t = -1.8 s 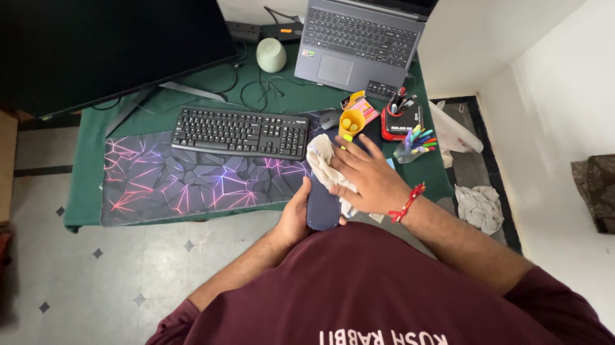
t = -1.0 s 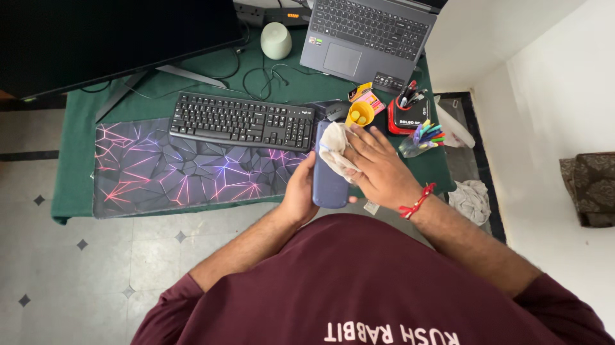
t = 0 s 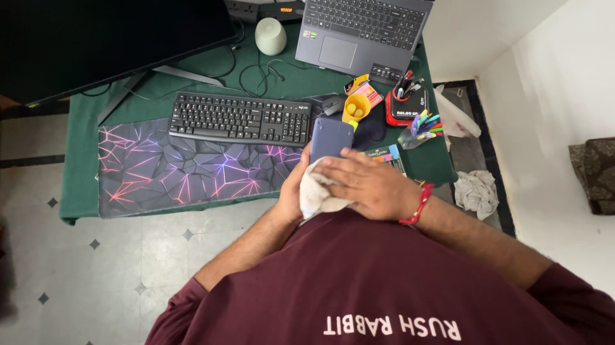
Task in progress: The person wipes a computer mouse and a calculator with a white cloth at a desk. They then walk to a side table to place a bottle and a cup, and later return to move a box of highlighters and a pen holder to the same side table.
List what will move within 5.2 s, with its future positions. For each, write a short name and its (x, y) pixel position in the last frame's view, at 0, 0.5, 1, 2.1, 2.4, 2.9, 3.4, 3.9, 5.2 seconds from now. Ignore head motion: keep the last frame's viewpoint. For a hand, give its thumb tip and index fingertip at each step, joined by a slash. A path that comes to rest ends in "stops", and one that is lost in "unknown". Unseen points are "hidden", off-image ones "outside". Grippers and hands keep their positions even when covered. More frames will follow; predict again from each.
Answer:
scientific calculator with blue back: (330, 161) (337, 168) (336, 171) (326, 185) (335, 185) (332, 180) (328, 171) (334, 171) (338, 171)
white cloth: (320, 188) (331, 165) (353, 140) (345, 166) (351, 167) (346, 170) (359, 166) (364, 172) (367, 161)
left hand: (303, 153)/(325, 135) (316, 161)/(341, 147) (324, 168)/(331, 143) (337, 198)/(325, 138) (346, 201)/(340, 141) (345, 197)/(332, 139) (347, 190)/(326, 134) (351, 192)/(331, 137) (305, 160)/(343, 143)
right hand: (346, 199)/(321, 179) (351, 194)/(333, 163) (355, 168)/(353, 137) (361, 188)/(344, 164) (362, 184)/(348, 159) (361, 181)/(353, 165) (372, 173)/(365, 160) (366, 180)/(372, 168) (355, 166)/(369, 147)

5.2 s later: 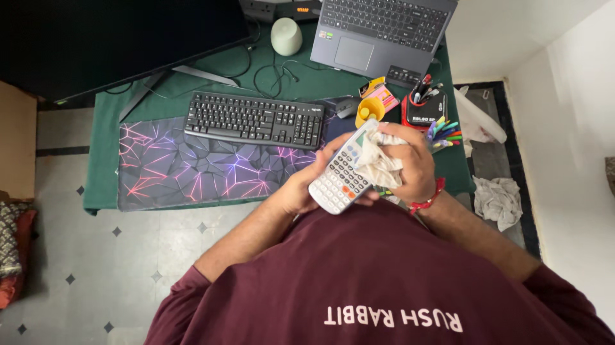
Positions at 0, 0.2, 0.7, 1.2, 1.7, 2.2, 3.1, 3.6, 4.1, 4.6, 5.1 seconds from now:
scientific calculator with blue back: (349, 168) (338, 163) (345, 168) (347, 172) (337, 156) (343, 166) (353, 165) (353, 167) (335, 158) (354, 165) (348, 167)
white cloth: (380, 159) (370, 156) (368, 146) (360, 155) (372, 152) (374, 150) (372, 138) (369, 142) (375, 148) (374, 142) (371, 142)
left hand: (315, 155)/(356, 139) (309, 150)/(338, 123) (312, 160)/(341, 138) (325, 158)/(358, 155) (302, 149)/(331, 124) (320, 160)/(341, 134) (332, 158)/(353, 132) (334, 159)/(355, 128) (313, 156)/(330, 124) (339, 155)/(358, 128) (315, 158)/(358, 156)
right hand: (367, 163)/(382, 145) (376, 167)/(372, 147) (365, 165)/(361, 144) (368, 168)/(360, 147) (374, 171)/(368, 150) (377, 166)/(370, 140) (372, 160)/(367, 137) (373, 163)/(367, 141) (381, 156)/(376, 141) (372, 164)/(370, 139) (367, 165)/(366, 141)

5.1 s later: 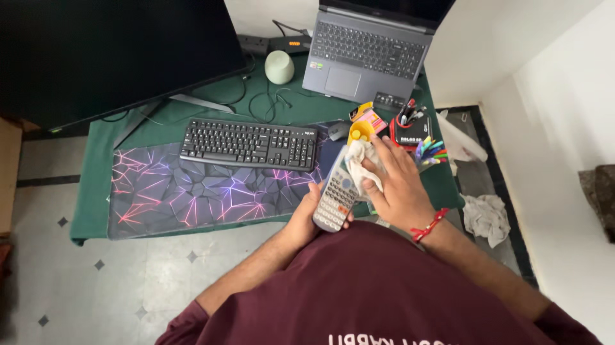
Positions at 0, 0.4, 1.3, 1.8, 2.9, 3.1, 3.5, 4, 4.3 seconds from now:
scientific calculator with blue back: (340, 189) (325, 199) (302, 187) (308, 187) (320, 199) (319, 194) (338, 202) stops
white cloth: (362, 165) (326, 184) (332, 183) (337, 204) (369, 218) (366, 209) (375, 188) (368, 192) (370, 193)
left hand: (309, 180)/(350, 178) (305, 188)/(336, 191) (279, 198)/(295, 177) (288, 194)/(297, 182) (288, 181)/(302, 174) (282, 182)/(296, 176) (307, 206)/(314, 191) (303, 205)/(310, 189) (304, 204)/(309, 186)
right hand: (359, 187)/(357, 164) (336, 196)/(325, 177) (340, 197)/(326, 175) (348, 210)/(336, 186) (383, 212)/(361, 206) (385, 210)/(364, 207) (411, 188)/(372, 178) (376, 193)/(371, 182) (380, 191)/(373, 187)

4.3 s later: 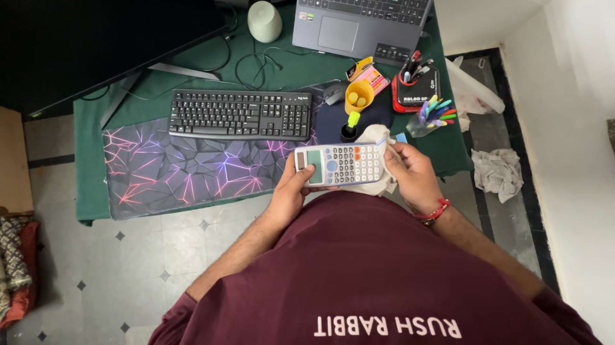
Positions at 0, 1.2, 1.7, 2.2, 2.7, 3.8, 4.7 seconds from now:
scientific calculator with blue back: (340, 165) (350, 174) (368, 158) (366, 154) (364, 148) (370, 152) (371, 145)
white cloth: (377, 156) (390, 158) (397, 153) (384, 176) (382, 177) (377, 183) (372, 172)
left hand: (309, 168)/(314, 151) (324, 175)/(326, 165) (336, 169)/(345, 166) (340, 169)/(346, 165) (340, 164)/(347, 161) (344, 171)/(358, 161) (351, 174)/(357, 157)
right hand: (387, 154)/(380, 150) (395, 162)/(394, 147) (395, 163)/(395, 141) (380, 173)/(378, 158) (386, 166)/(389, 155) (373, 181)/(373, 156) (363, 181)/(377, 149)

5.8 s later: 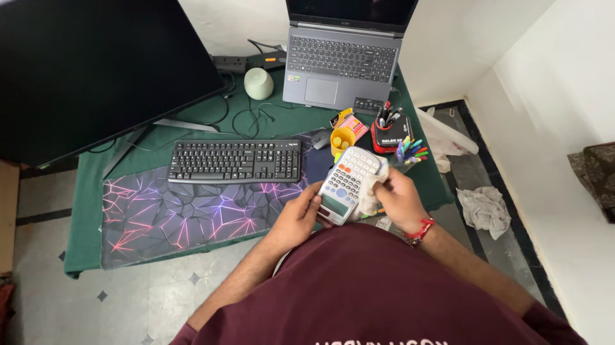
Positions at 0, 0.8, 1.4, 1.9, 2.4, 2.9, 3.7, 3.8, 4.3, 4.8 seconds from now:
scientific calculator with blue back: (347, 185) (346, 213) (350, 202) (327, 196) (328, 193) (326, 191) (322, 183) (323, 184) (336, 185) (337, 182)
white cloth: (371, 192) (360, 201) (339, 186) (353, 180) (347, 183) (335, 183) (344, 195) (357, 199) (343, 159) (346, 150)
left hand: (319, 198)/(328, 185) (319, 196)/(313, 182) (305, 150)/(323, 154) (301, 158)/(333, 155) (302, 159)/(337, 155) (299, 157)/(335, 148) (298, 164)/(337, 162) (297, 162)/(333, 157) (318, 167)/(353, 174) (315, 171)/(354, 178)
right hand: (373, 182)/(368, 171) (375, 211)/(356, 191) (347, 185)/(339, 189) (359, 191)/(338, 171) (346, 198)/(331, 163) (342, 193)/(333, 154) (358, 205)/(343, 184) (362, 206)/(351, 188) (350, 181)/(338, 167) (355, 161)/(347, 151)

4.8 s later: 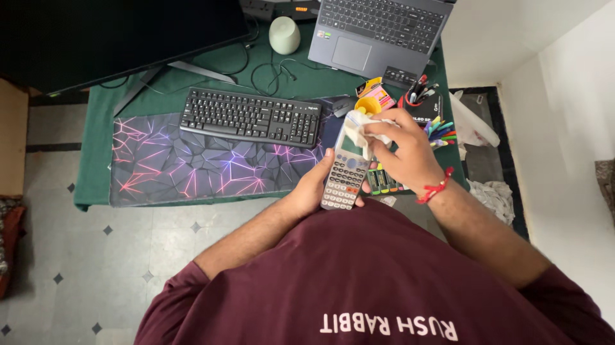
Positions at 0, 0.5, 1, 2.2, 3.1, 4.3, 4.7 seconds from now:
scientific calculator with blue back: (349, 163) (336, 150) (324, 156) (308, 162) (311, 143) (335, 116) (335, 116)
white cloth: (363, 129) (369, 153) (346, 181) (360, 178) (379, 162) (304, 147) (285, 144)
left hand: (327, 149)/(367, 160) (308, 141)/(331, 133) (325, 145)/(332, 135) (326, 162)/(298, 147) (325, 153)/(296, 130) (290, 163)/(289, 135) (313, 171)/(304, 143)
right hand: (372, 142)/(365, 131) (368, 165)/(365, 148) (352, 188)/(341, 170) (364, 184)/(365, 170) (386, 165)/(388, 154) (367, 158)/(362, 151) (389, 159)/(389, 154)

